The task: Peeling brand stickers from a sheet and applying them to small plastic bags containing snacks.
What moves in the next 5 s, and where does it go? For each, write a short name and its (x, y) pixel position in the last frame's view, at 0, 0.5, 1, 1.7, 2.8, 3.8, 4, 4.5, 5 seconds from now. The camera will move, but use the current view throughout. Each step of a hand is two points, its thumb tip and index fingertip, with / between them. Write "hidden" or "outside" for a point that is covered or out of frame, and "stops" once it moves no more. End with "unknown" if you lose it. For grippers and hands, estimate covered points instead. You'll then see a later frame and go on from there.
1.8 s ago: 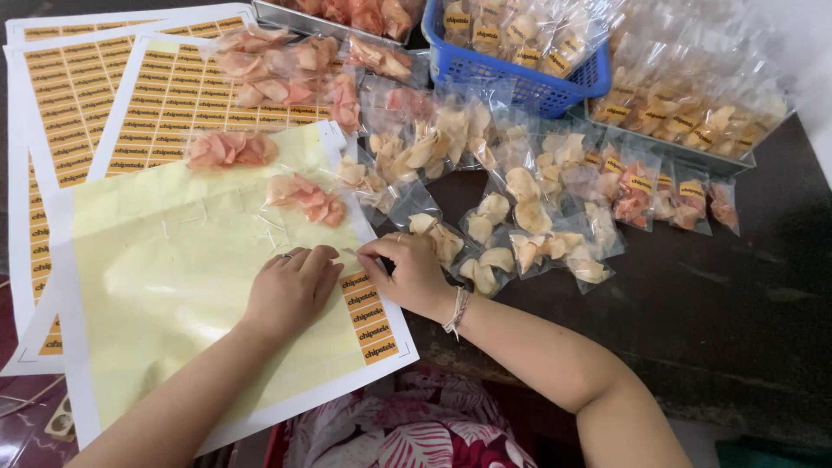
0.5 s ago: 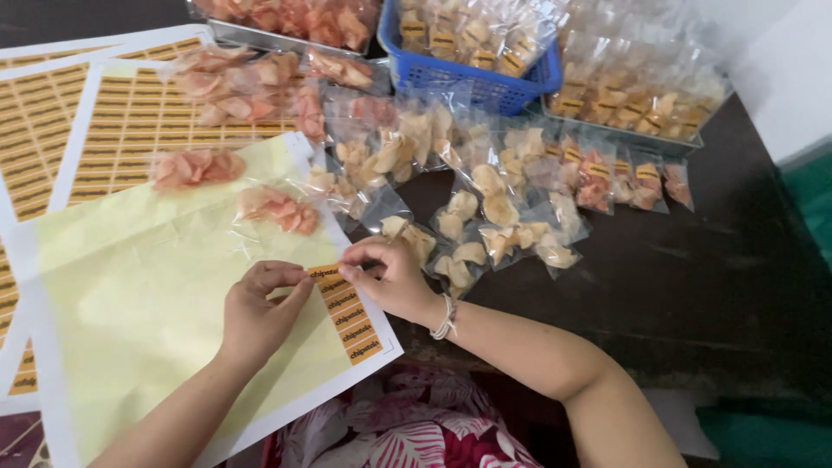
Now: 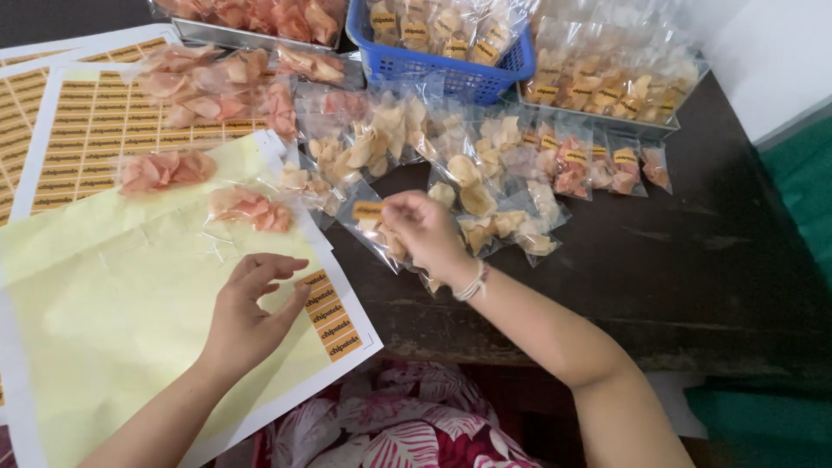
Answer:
orange chipstela sticker: (368, 211) (387, 205) (385, 216) (353, 276) (361, 232) (340, 288) (338, 293) stops
small clear bag of pale chips: (381, 235) (381, 235) (366, 247) (349, 289) (339, 297) (340, 297) (342, 299) stops
left hand: (304, 291)/(302, 265) (367, 260)/(326, 220) (355, 247)/(339, 228) (344, 305)/(338, 263) (352, 320)/(336, 279) (353, 314)/(336, 271) (348, 320)/(331, 278) (339, 303)/(335, 274) (330, 295)/(336, 275)
right hand: (385, 212)/(382, 207) (396, 219)/(397, 205) (396, 231)/(396, 219) (365, 270)/(364, 272) (354, 291)/(378, 236) (353, 281)/(353, 278) stops

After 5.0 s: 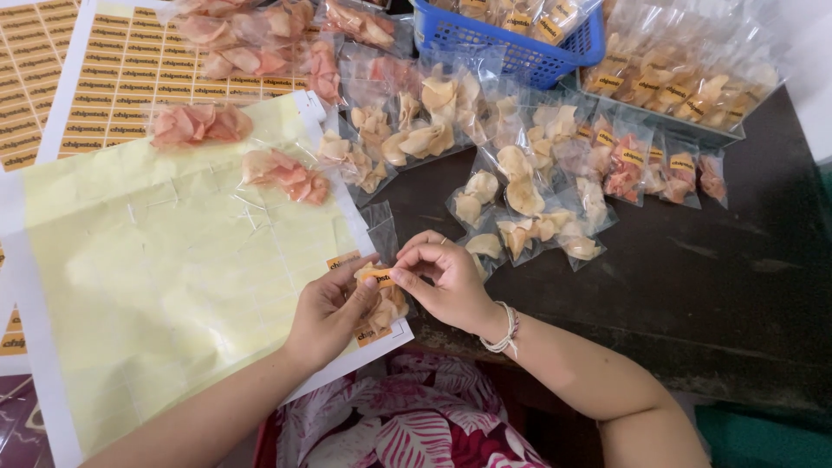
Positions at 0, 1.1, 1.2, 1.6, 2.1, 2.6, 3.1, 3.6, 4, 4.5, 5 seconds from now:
left hand: (371, 282)/(377, 260) (366, 283)/(372, 260) (368, 284)/(374, 259) (383, 297)/(375, 266) (380, 288)/(373, 265) (373, 286)/(371, 264) (369, 282)/(377, 265) (378, 289)/(374, 263) stops
right hand: (393, 273)/(397, 274) (393, 271)/(396, 272) (393, 273)/(394, 274) (389, 278)/(393, 277) (388, 281)/(391, 276) (386, 280)/(394, 266) (391, 273)/(405, 242) (389, 283)/(397, 236) (393, 284)/(397, 235) (396, 272)/(396, 244) (394, 282)/(395, 249)

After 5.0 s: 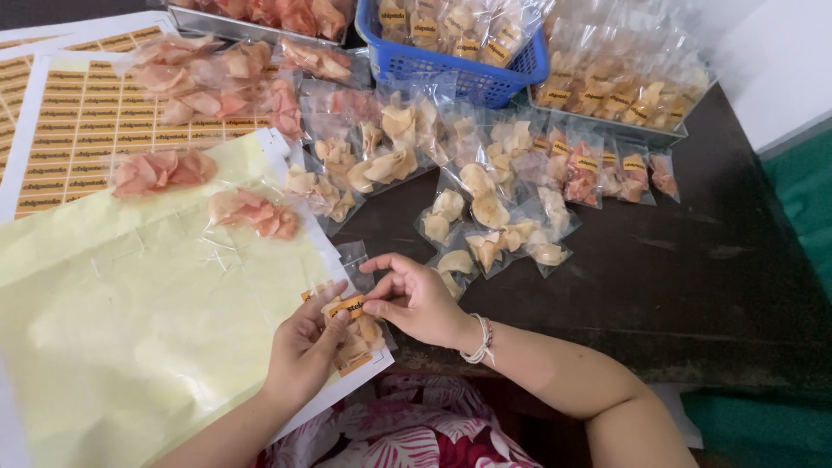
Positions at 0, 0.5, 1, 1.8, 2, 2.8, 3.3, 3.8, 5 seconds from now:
orange chipstela sticker: (345, 308) (373, 254) outside hidden hidden (425, 37) (425, 37) (425, 37) hidden
small clear bag of pale chips: (352, 325) (377, 266) outside outside outside (424, 33) (424, 33) (424, 33) (430, 9)
small clear bag of pale chips: (383, 169) (383, 169) (383, 169) (383, 169) (383, 169) (383, 169) (376, 169) (373, 232) (362, 246)
left hand: (345, 314)/(346, 285) (327, 309)/(338, 275) (331, 305)/(335, 276) (330, 305)/(334, 276) (336, 315)/(348, 289) (347, 326)/(354, 323) (342, 330)/(345, 325) (310, 319)/(298, 292) (326, 320)/(321, 296)
right hand: (363, 308)/(361, 275) (394, 251)/(384, 235) outside (394, 30)/(411, 22) (386, 29)/(414, 28) (364, 114)/(358, 101) (400, 166)/(387, 152) (390, 213)/(370, 205) (414, 20)/(415, 29)

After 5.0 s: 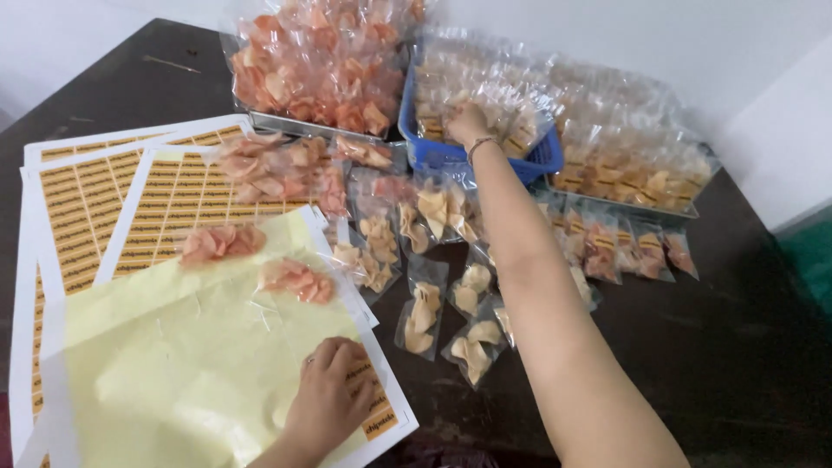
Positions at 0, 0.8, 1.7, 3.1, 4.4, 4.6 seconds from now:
orange chipstela sticker: hidden (461, 99) (357, 358) (361, 344) (353, 351) (353, 351)
small clear bag of pale chips: (462, 112) (446, 113) (367, 378) stops
left hand: (367, 381)/(364, 358) (369, 379)/(361, 357) (367, 356)/(353, 356) (340, 343)/(348, 335) (358, 353)/(347, 344) (352, 350)/(345, 345)
right hand: (448, 119)/(448, 126) (478, 97)/(475, 102) (370, 337)/(371, 342) (361, 352)/(366, 338) (362, 351)/(362, 345) (364, 346)/(364, 345)

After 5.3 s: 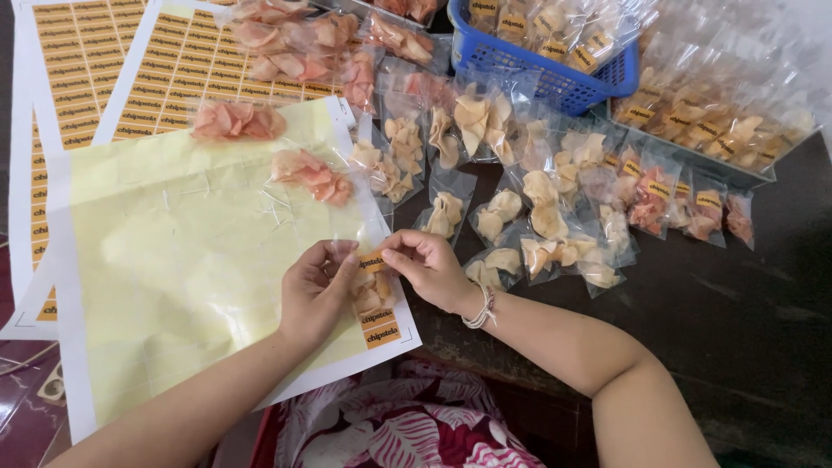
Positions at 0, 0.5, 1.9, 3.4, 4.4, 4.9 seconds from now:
left hand: (351, 256)/(354, 246) (364, 265)/(354, 244) (364, 270)/(352, 239) (355, 272)/(355, 234) (355, 262)/(359, 248) (364, 265)/(360, 247)
right hand: (380, 249)/(374, 254) (374, 263)/(375, 248) (373, 267)/(377, 249) (376, 257)/(377, 249) (376, 254)/(371, 255) (370, 264)/(377, 260)

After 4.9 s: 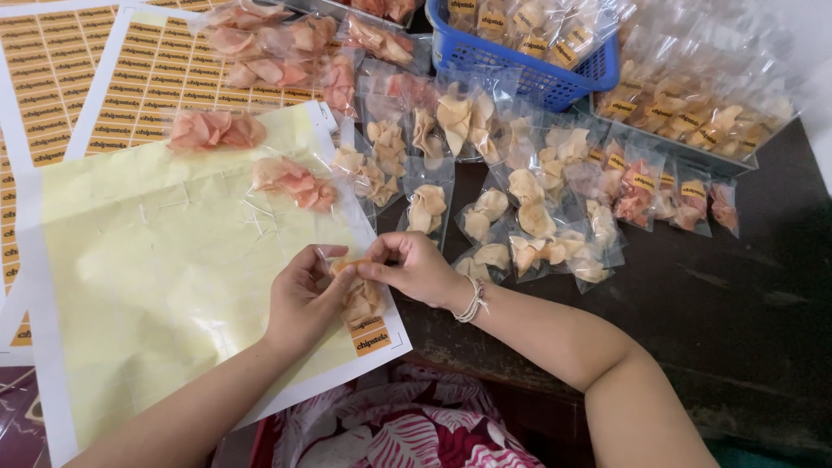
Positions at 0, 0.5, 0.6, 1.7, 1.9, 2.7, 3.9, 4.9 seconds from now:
orange chipstela sticker: (347, 265) (349, 269) (349, 268) (348, 270) (347, 269) (345, 270) (346, 263) (465, 72)
small clear bag of pale chips: (356, 291) (356, 290) (357, 289) (356, 288) (355, 287) (353, 287) (352, 282) (453, 96)
left hand: (349, 272)/(344, 254) (340, 273)/(338, 251) (339, 274)/(339, 251) (350, 283)/(342, 247) (352, 282)/(343, 251) (341, 288)/(341, 242) (336, 282)/(335, 241) (316, 261)/(334, 236)
right hand: (354, 271)/(362, 267) (361, 258)/(360, 263) (362, 255)/(361, 262) (364, 270)/(361, 258) (361, 270)/(359, 259) (362, 265)/(360, 256) (363, 266)/(361, 256) (487, 92)/(487, 98)

